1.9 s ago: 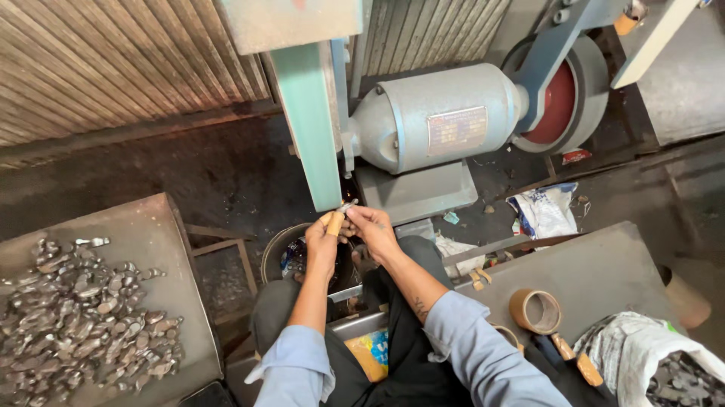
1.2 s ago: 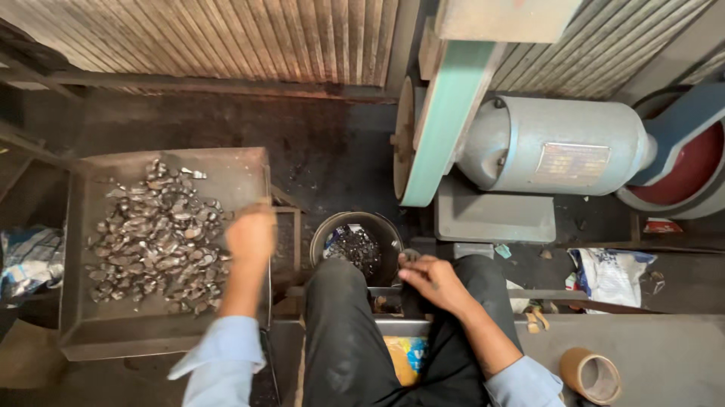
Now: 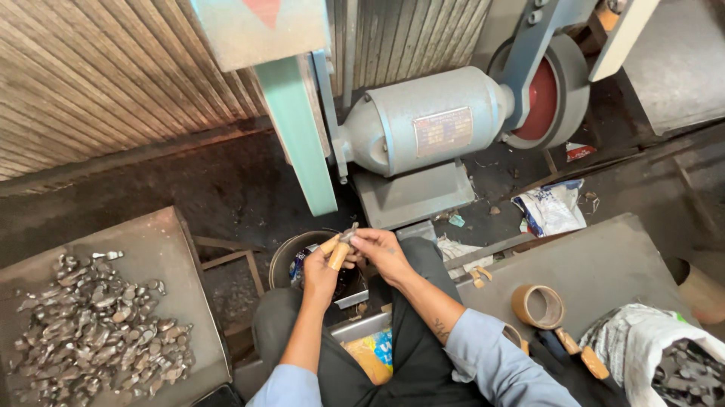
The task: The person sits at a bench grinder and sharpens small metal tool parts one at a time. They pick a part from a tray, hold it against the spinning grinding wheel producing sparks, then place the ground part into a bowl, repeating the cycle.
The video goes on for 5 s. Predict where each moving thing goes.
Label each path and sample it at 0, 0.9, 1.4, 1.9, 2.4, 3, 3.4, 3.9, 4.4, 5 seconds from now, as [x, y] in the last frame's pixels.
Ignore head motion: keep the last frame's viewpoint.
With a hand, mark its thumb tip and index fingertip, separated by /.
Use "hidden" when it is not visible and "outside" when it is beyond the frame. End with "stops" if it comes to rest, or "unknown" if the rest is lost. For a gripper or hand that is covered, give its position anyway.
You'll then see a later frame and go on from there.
small metal part: hidden hidden hidden [342, 261] [341, 218] [347, 219] hidden hidden hidden hidden
small metal part: hidden hidden hidden hidden hidden hidden hidden [346, 257] [344, 222] [349, 214]
left hand: [343, 246]/[347, 236] [246, 244]/[236, 237] [172, 276]/[147, 263] [338, 273]/[329, 256] [334, 227]/[339, 220] [337, 227]/[334, 218] [172, 319]/[168, 301] [333, 267]/[332, 254] [336, 235]/[339, 225] [342, 219]/[345, 213]
right hand: [355, 239]/[345, 238] [351, 261]/[352, 263] [326, 324]/[320, 306] [347, 268]/[336, 267] [343, 220]/[336, 223] [352, 226]/[348, 226] [333, 311]/[324, 288] [351, 262]/[345, 261] [346, 227]/[338, 226] [351, 218]/[346, 221]

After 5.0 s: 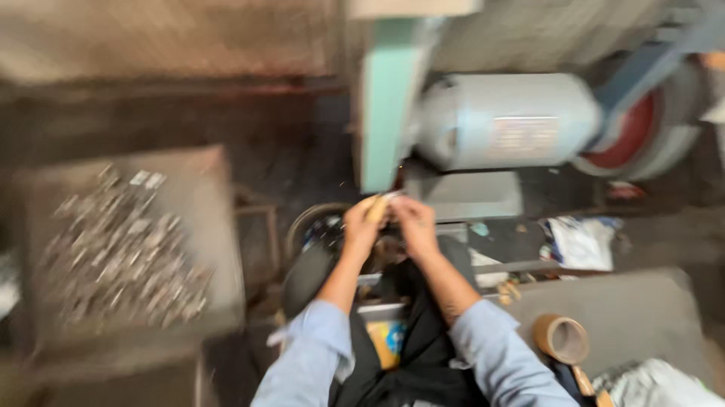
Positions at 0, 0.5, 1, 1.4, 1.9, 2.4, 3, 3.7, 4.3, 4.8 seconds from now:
small metal part: hidden hidden [381, 241] [387, 213] [388, 196] [383, 212] hidden hidden hidden hidden
small metal part: hidden hidden hidden hidden hidden hidden [332, 242] [386, 215] [388, 197] [377, 245]
left hand: [384, 200]/[388, 195] [209, 265]/[207, 254] [367, 247]/[371, 236] [375, 223]/[380, 213] [377, 204]/[385, 202] [346, 221]/[338, 208] [321, 256]/[312, 227] [376, 224]/[382, 215] [381, 203]/[386, 200] [214, 256]/[212, 246]
right hand: [393, 202]/[387, 203] [349, 290]/[347, 270] [384, 245]/[376, 243] [391, 218]/[381, 215] [388, 198]/[380, 197] [384, 229]/[385, 224] [349, 263]/[340, 247] [391, 223]/[383, 218] [388, 199]/[382, 196] [372, 260]/[373, 254]

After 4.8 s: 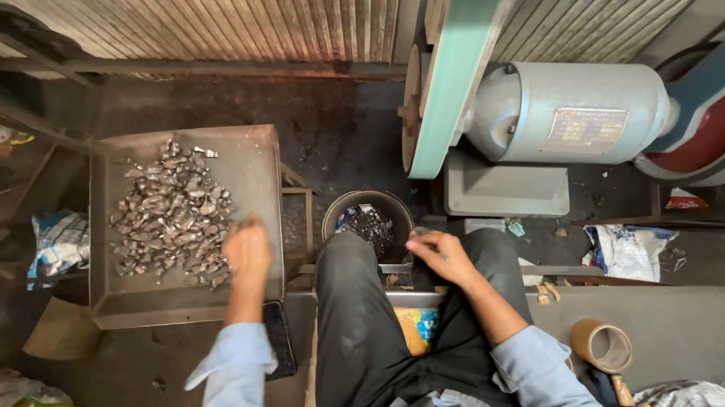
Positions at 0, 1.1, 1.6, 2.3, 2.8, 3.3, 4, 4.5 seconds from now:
small metal part: hidden [426, 216] [432, 183] [394, 224] hidden hidden hidden hidden
small metal part: hidden [253, 277] [253, 277] [292, 253] [320, 235] [434, 213] [434, 184] hidden
left hand: [259, 230]/[259, 220] [416, 222]/[420, 214] [421, 190]/[427, 187] [273, 251]/[273, 241] [311, 240]/[307, 229] [416, 220]/[423, 219] [427, 189]/[430, 184] [253, 277]/[255, 264]
right hand: [411, 246]/[412, 241] [432, 224]/[420, 219] [435, 185]/[426, 181] [417, 243]/[416, 235] [382, 271]/[376, 251] [430, 221]/[421, 221] [436, 189]/[428, 188] [393, 268]/[392, 246]

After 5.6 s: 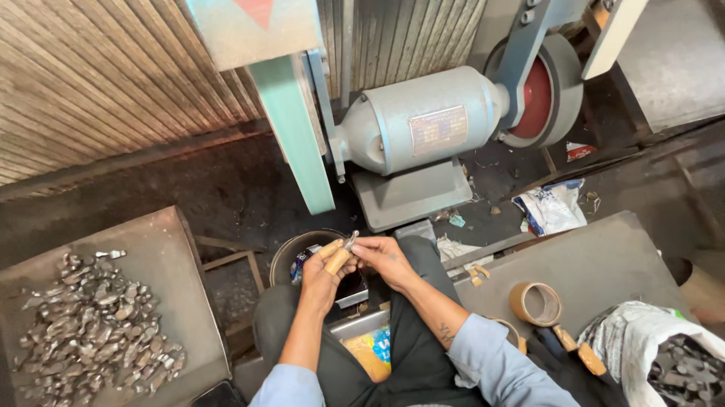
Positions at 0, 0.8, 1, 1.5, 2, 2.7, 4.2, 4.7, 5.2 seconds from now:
small metal part: [350, 241] [345, 210] [345, 210] hidden hidden hidden hidden hidden hidden
small metal part: hidden hidden hidden hidden [332, 270] [347, 229] hidden hidden hidden
small metal part: hidden hidden hidden hidden hidden hidden [344, 256] [350, 239] [344, 212]
left hand: [343, 252]/[347, 242] [342, 218]/[348, 215] [341, 219]/[342, 205] [194, 349]/[189, 338] [329, 277]/[321, 263] [340, 240]/[344, 231] [332, 267]/[335, 256] [345, 252]/[350, 245] [337, 221]/[342, 215]
right hand: [357, 247]/[347, 245] [345, 210]/[339, 210] [353, 216]/[348, 217] [330, 299]/[323, 280] [343, 275]/[332, 283] [350, 233]/[342, 232] [350, 268]/[343, 254] [355, 243]/[348, 245] [343, 214]/[336, 214]

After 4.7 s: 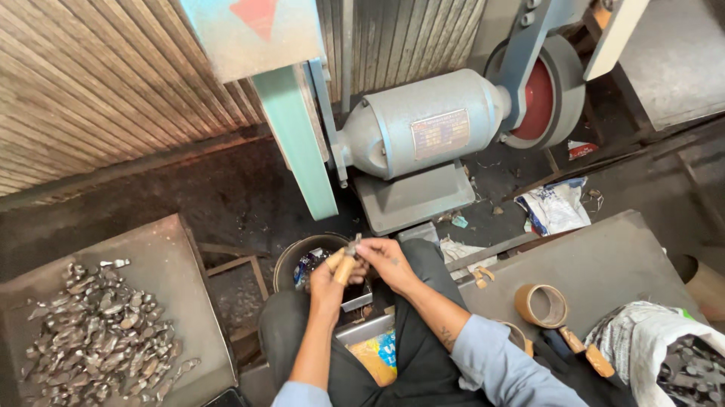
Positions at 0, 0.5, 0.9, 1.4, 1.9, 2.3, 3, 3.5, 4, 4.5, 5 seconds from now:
small metal part: [353, 244] [347, 217] [349, 216] hidden hidden hidden hidden hidden hidden hidden hidden
small metal part: [187, 366] [187, 366] [237, 338] [297, 304] [354, 272] [349, 236] [346, 215] hidden hidden hidden hidden
small metal part: hidden hidden hidden hidden hidden hidden hidden hidden [267, 293] [349, 283] [349, 232]
left hand: [349, 258]/[354, 250] [340, 227]/[345, 220] [343, 227]/[343, 215] [204, 347]/[201, 336] [346, 275]/[355, 271] [346, 246]/[350, 241] [345, 222]/[347, 215] [187, 342]/[171, 328] [270, 301]/[244, 284] [351, 290]/[344, 277] [344, 240]/[345, 229]
right hand: [359, 248]/[351, 250] [346, 219]/[339, 219] [354, 224]/[348, 227] [338, 316]/[328, 293] [361, 272]/[352, 269] [357, 241]/[348, 242] [353, 220]/[349, 219] [336, 300]/[333, 285] [331, 309]/[322, 297] [359, 294]/[354, 275] [358, 236]/[347, 239]

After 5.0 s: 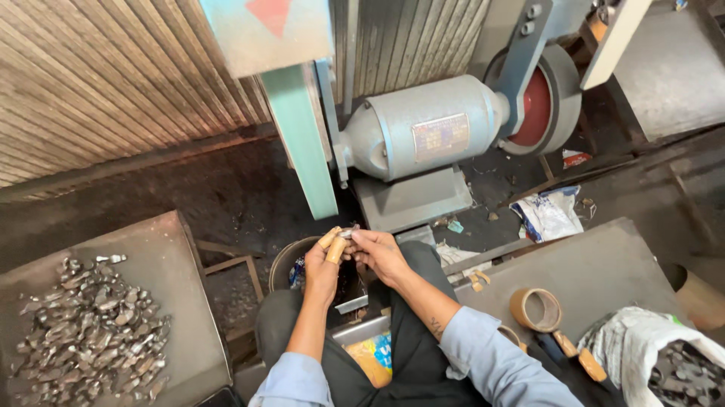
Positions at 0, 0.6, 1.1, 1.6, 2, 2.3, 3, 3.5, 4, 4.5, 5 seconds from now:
small metal part: [348, 233] [346, 215] [336, 249] hidden hidden hidden hidden hidden hidden hidden hidden
small metal part: hidden hidden hidden hidden [338, 294] [356, 263] [344, 217] [331, 249] hidden hidden hidden
small metal part: hidden hidden hidden hidden hidden hidden hidden hidden [250, 276] [353, 254] [344, 216]
left hand: [342, 241]/[344, 230] [341, 224]/[346, 218] [246, 277]/[243, 267] [191, 298]/[186, 288] [330, 290]/[328, 277] [355, 280]/[347, 268] [338, 224]/[343, 221] [244, 269]/[237, 261] [249, 281]/[244, 264] [346, 266]/[347, 253] [338, 224]/[343, 219]
right hand: [356, 237]/[346, 240] [344, 216]/[340, 217] [349, 264]/[350, 257] [330, 319]/[322, 301] [344, 297]/[332, 285] [366, 266]/[354, 261] [342, 217]/[337, 219] [350, 266]/[351, 263] [322, 301]/[314, 286] [358, 255]/[351, 258] [344, 219]/[337, 218]

